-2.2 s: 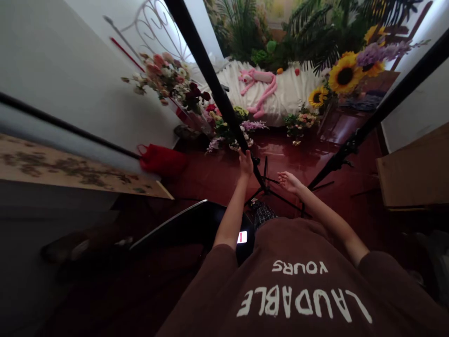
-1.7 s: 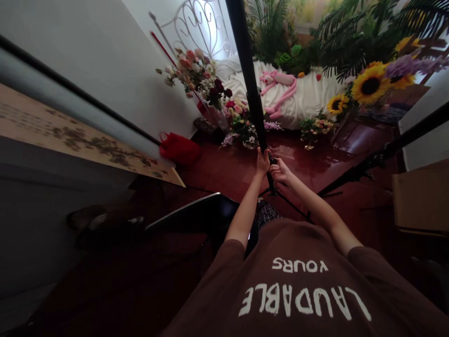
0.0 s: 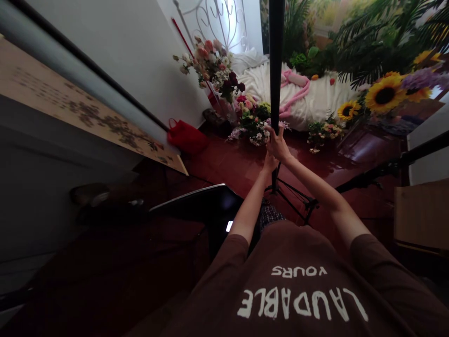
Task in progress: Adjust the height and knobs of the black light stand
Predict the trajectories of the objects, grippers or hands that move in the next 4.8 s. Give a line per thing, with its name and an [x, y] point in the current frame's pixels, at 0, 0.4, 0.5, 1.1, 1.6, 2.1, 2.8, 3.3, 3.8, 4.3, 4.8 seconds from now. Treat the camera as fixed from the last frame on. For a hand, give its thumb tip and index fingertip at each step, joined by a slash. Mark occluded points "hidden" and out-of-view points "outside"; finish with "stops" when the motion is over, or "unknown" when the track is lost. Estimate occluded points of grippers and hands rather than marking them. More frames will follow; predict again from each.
black light stand: [387, 168] [387, 168] [387, 168] [387, 168] [387, 168] [387, 168] [395, 157] [397, 155] [394, 158] [394, 159] [402, 155]
left hand: [281, 151]/[278, 144] [279, 147]/[277, 144] [279, 147]/[276, 144] [280, 148]/[276, 142] [280, 147]/[276, 142] [281, 166]/[275, 163] [374, 180]/[373, 169] [373, 181]/[371, 173] [373, 180]/[370, 172] stops

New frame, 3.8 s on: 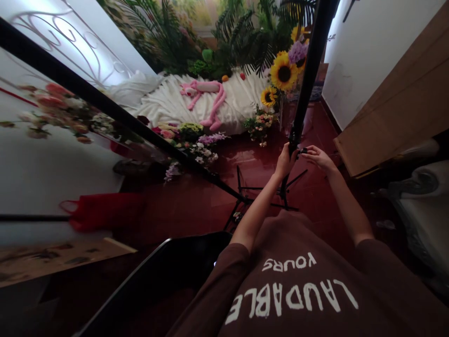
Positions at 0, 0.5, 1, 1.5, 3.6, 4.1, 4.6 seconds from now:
left hand: [297, 150]/[293, 143] [296, 150]/[293, 143] [296, 150]/[292, 141] [295, 148]/[293, 143] [253, 174]/[249, 174] [203, 172]/[203, 170] unknown
right hand: [302, 155]/[305, 152] [290, 149]/[294, 142] [281, 124]/[284, 136] [285, 99]/[285, 113] [288, 175]/[290, 174] [271, 190]/[272, 189] [219, 177]/[223, 181]

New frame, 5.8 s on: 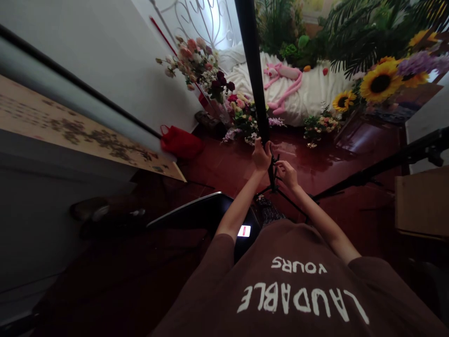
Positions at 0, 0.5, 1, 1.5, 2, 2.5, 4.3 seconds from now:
black light stand: [262, 120] [262, 114] [263, 116] [266, 131] stops
black light stand: [390, 162] [390, 162] [390, 162] [390, 162] [390, 162] [400, 153] [389, 155]
left hand: [268, 141]/[264, 138] [266, 126]/[262, 121] [265, 126]/[263, 121] [287, 153]/[275, 141] [357, 178]/[356, 165] [371, 176]/[367, 169] [368, 176]/[367, 165]
right hand: [276, 167]/[275, 166] [275, 165]/[277, 161] [275, 159]/[278, 170] [302, 189]/[299, 189] [378, 185]/[367, 191] [376, 180]/[372, 184] unknown

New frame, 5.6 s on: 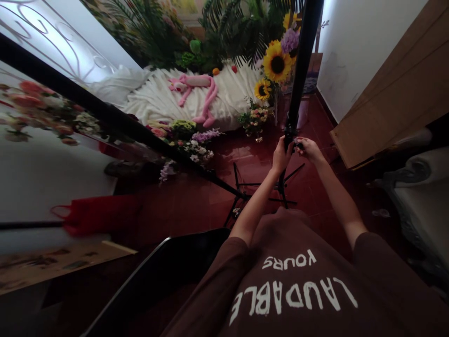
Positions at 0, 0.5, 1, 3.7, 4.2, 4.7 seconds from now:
black light stand: [168, 152] [168, 152] [153, 140] [161, 138] [158, 139] [161, 143]
black light stand: [293, 118] [293, 128] stops
left hand: [292, 143]/[288, 136] [222, 172]/[224, 174] [182, 165]/[200, 165] [179, 166]/[200, 163] [180, 167]/[201, 161] [186, 169]/[196, 163]
right hand: [297, 140]/[296, 138] [283, 171]/[282, 173] [246, 179]/[243, 182] [202, 168]/[201, 163] [208, 167]/[215, 178] [215, 176]/[217, 175]

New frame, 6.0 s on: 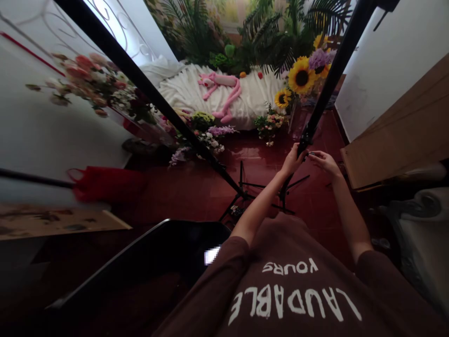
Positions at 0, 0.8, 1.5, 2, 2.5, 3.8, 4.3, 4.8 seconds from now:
black light stand: [191, 138] [191, 138] [191, 138] [191, 138] [191, 138] [191, 138] [183, 129] [187, 129]
black light stand: [311, 127] [311, 128] [314, 118] [314, 119] [313, 122] [307, 132] stops
left hand: [307, 151]/[304, 147] [304, 151]/[302, 143] [304, 151]/[302, 146] [304, 151]/[303, 146] [304, 150]/[302, 146] [263, 171]/[263, 174] [210, 160]/[211, 159] [214, 157]/[214, 156]
right hand: [309, 157]/[311, 154] [295, 144]/[302, 135] unknown

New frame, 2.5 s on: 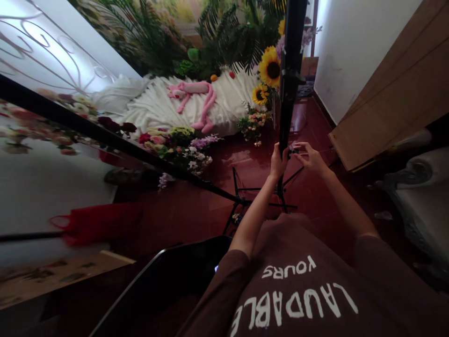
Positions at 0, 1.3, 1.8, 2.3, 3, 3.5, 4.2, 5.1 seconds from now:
black light stand: [161, 164] [161, 164] [148, 156] [154, 154] [148, 152] [132, 151] [132, 148] [145, 158]
black light stand: [286, 118] [283, 130] stops
left hand: [287, 148]/[284, 144] [251, 177]/[253, 179] [191, 178]/[192, 177] [196, 175]/[196, 172] [194, 177]/[196, 173] [160, 159]/[161, 155] [152, 156]/[154, 150] [192, 178]/[181, 172]

